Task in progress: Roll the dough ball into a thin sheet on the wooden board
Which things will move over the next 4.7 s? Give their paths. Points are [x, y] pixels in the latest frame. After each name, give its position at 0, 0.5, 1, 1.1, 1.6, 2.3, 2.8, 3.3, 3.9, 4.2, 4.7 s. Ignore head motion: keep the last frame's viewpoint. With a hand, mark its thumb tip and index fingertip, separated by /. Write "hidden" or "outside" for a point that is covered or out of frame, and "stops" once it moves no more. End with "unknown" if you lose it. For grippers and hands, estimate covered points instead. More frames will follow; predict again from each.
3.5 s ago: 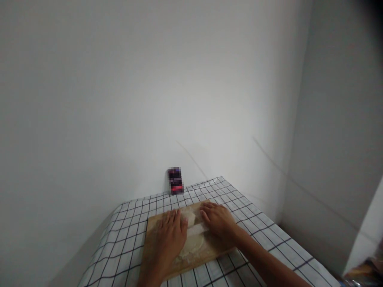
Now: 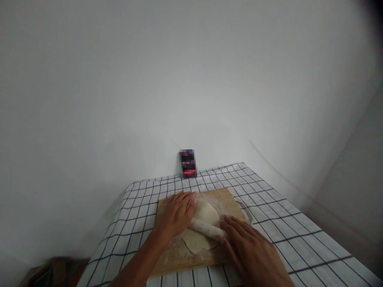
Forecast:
wooden rolling pin: [205, 229] [205, 226] [208, 221] [208, 221] [206, 231] [204, 245] [201, 258] [244, 252] [205, 199] [214, 193] [210, 200]
flat round of dough: [200, 226] [200, 226] [200, 226] [200, 226] [200, 226] [200, 226] [200, 228] [199, 226] [196, 228] [199, 223] [193, 218]
left hand: [193, 201]/[196, 194] [195, 199]/[196, 195] [196, 193]/[197, 194] [196, 194]/[197, 195] [192, 204]/[194, 195] [183, 233]/[186, 215] [205, 204]/[206, 199] [208, 214]/[199, 201] [197, 207]/[196, 198] [195, 211]/[197, 202] unknown
right hand: [223, 238]/[217, 226] [222, 232]/[217, 223] [228, 215]/[222, 216] [228, 218]/[222, 215] [225, 235]/[219, 229] [223, 261]/[220, 242] [225, 268]/[225, 252] [232, 239]/[240, 241] [203, 219]/[202, 213] [207, 210]/[208, 208] [204, 209]/[208, 209]

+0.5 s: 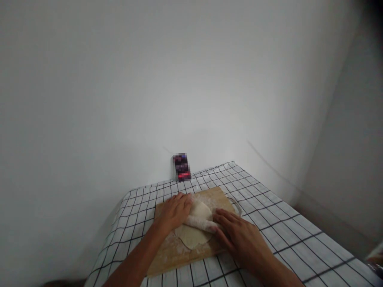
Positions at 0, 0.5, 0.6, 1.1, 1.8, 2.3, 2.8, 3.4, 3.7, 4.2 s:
wooden rolling pin: [200, 224] [203, 219] [203, 220] [201, 229] [200, 241] [199, 255] [235, 242] [198, 199] [206, 192] [203, 199]
flat round of dough: [196, 224] [196, 224] [196, 224] [196, 224] [196, 224] [195, 227] [195, 225] [191, 227] [193, 221] [188, 218]
left hand: [190, 201]/[191, 197] [191, 195]/[192, 196] [191, 196]/[192, 197] [187, 205]/[189, 197] [180, 233]/[182, 217] [199, 204]/[200, 200] [202, 213]/[193, 202] [191, 206]/[190, 199] [189, 211]/[191, 202] unknown
right hand: [215, 227]/[211, 220] [219, 211]/[215, 213] [220, 214]/[215, 212] [217, 230]/[213, 226] [217, 253]/[214, 237] [221, 262]/[220, 247] [224, 232]/[232, 234] [197, 217]/[196, 212] [200, 208]/[201, 207] [197, 208]/[202, 208]

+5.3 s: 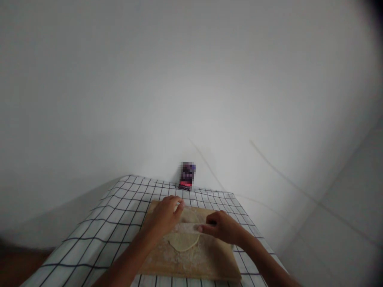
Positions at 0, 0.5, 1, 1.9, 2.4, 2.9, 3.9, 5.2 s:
wooden rolling pin: [190, 228] [193, 231] [196, 240] [197, 241] [196, 249] [186, 229] [187, 228] [187, 222]
left hand: [184, 203]/[185, 206] [182, 207]/[184, 204] [183, 220]/[185, 210] [186, 232]/[187, 215] [180, 238]/[183, 221] unknown
right hand: [197, 228]/[216, 235] [208, 215]/[203, 215] [211, 231]/[206, 230] [215, 231]/[208, 226] [215, 232]/[216, 245] [200, 210]/[197, 207] [199, 209]/[198, 214] [200, 204]/[203, 213]

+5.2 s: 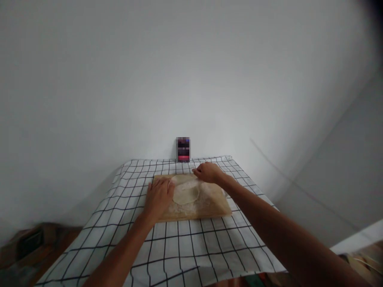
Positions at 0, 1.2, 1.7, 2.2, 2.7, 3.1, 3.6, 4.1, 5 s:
wooden rolling pin: [185, 186] [190, 195] [191, 194] [191, 192] [190, 192] [190, 195] [191, 193] [193, 198] [194, 198]
left hand: [173, 183]/[173, 181] [178, 192]/[179, 185] [179, 193]/[179, 184] [181, 191]/[180, 183] [178, 186]/[179, 178] [178, 188]/[180, 180] [180, 190]/[179, 181] [184, 197]/[184, 185] [188, 200]/[186, 186]
right hand: [194, 170]/[199, 176] [202, 187]/[199, 185] [202, 181]/[199, 180] [199, 179]/[196, 177] [201, 183]/[197, 180] [201, 186]/[198, 185] [198, 176]/[197, 175] [204, 186]/[201, 183] [204, 184]/[200, 180]

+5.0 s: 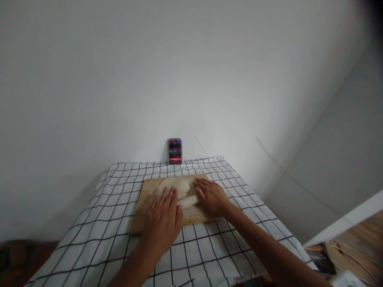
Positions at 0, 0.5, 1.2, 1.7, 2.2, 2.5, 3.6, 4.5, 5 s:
wooden rolling pin: [187, 203] [184, 194] [187, 205] [183, 215] [187, 215] [182, 217] [182, 222] [193, 201] [175, 198]
flat round of dough: [176, 191] [176, 191] [176, 191] [179, 194] [175, 196] [172, 197] [175, 199] [177, 196] [177, 196]
left hand: [180, 206]/[177, 190] [176, 189]/[173, 182] [179, 211]/[180, 193] [173, 191]/[176, 187] unknown
right hand: [196, 187]/[192, 183] [189, 177]/[187, 177] [199, 198]/[195, 191] [193, 219]/[201, 205] [193, 219]/[201, 206] [194, 219]/[202, 207] [194, 223]/[201, 210] [200, 201]/[210, 209] [181, 180]/[195, 188]

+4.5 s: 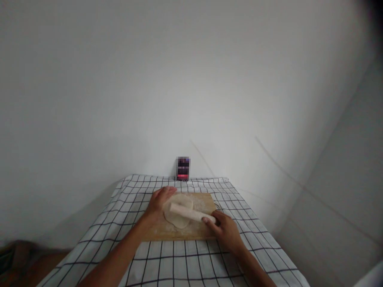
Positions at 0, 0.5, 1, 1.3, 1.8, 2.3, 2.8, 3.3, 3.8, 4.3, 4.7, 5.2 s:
wooden rolling pin: [197, 216] [181, 212] [182, 210] [182, 210] [187, 213] [187, 215] [187, 213] [189, 221] [187, 213] [190, 225] [184, 210] [185, 212]
left hand: [169, 187]/[178, 191] [168, 195]/[173, 197] [167, 200]/[171, 194] [169, 200]/[171, 193] [174, 202]/[176, 192] [172, 208]/[176, 198] [174, 205]/[176, 194] [178, 217]/[179, 203] [176, 205]/[176, 195] [180, 226]/[181, 208] [171, 206]/[172, 197] [174, 206]/[173, 195]
right hand: [203, 216]/[212, 227] [188, 194]/[200, 205] unknown

